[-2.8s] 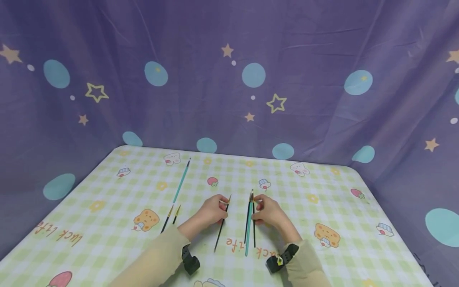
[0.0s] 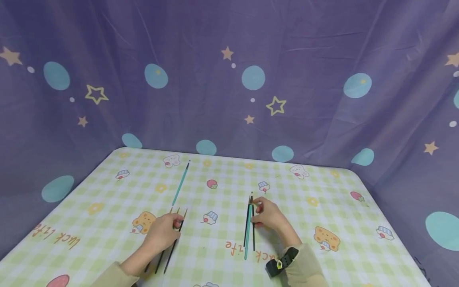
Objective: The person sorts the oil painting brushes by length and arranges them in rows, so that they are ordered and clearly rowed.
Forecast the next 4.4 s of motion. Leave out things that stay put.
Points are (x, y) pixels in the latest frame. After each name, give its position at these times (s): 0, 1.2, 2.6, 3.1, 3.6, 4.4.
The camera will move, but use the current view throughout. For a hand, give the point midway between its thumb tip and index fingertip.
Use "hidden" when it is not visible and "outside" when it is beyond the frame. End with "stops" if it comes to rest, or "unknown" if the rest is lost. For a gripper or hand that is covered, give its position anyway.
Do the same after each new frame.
thin black paintbrush: (247, 221) (247, 221) (247, 220) (246, 218) (244, 214) (240, 214)
left hand: (174, 226) (214, 215) (243, 212) (241, 210) (239, 209) (236, 204)

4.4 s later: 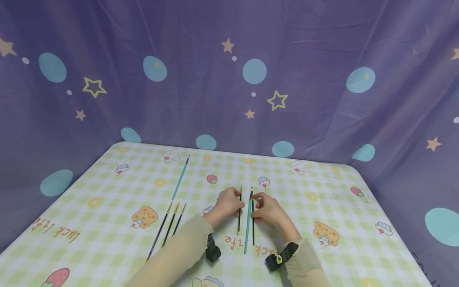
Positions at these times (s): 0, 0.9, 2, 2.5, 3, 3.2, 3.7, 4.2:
thin black paintbrush: (240, 210) (222, 218) (192, 236) (183, 237) stops
left hand: (236, 199) (219, 206) (190, 222) (180, 223) (180, 223) (183, 219) (210, 217) (237, 217)

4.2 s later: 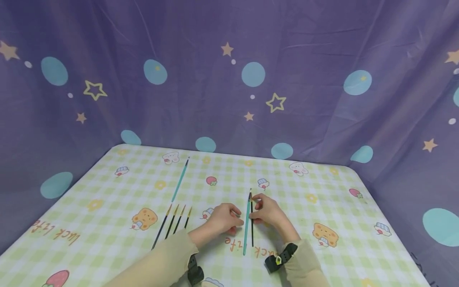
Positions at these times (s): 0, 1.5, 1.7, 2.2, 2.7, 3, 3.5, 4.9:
long teal paintbrush: (247, 222) (244, 220) (242, 220) (235, 211) (220, 190) (211, 182) (198, 174) (188, 179)
left hand: (237, 219) (239, 218) (239, 217) (231, 208) (215, 186) (207, 178) (193, 170) (181, 178)

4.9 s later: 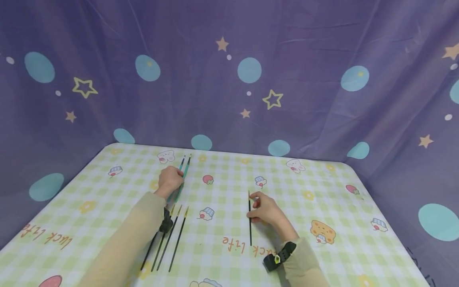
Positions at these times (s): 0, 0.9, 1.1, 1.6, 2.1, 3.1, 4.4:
thin black paintbrush: (250, 218) (250, 220) (250, 220) (252, 222) (239, 226) (199, 238) (189, 239)
right hand: (243, 206) (242, 209) (242, 209) (243, 209) (231, 212) (195, 222) (186, 225)

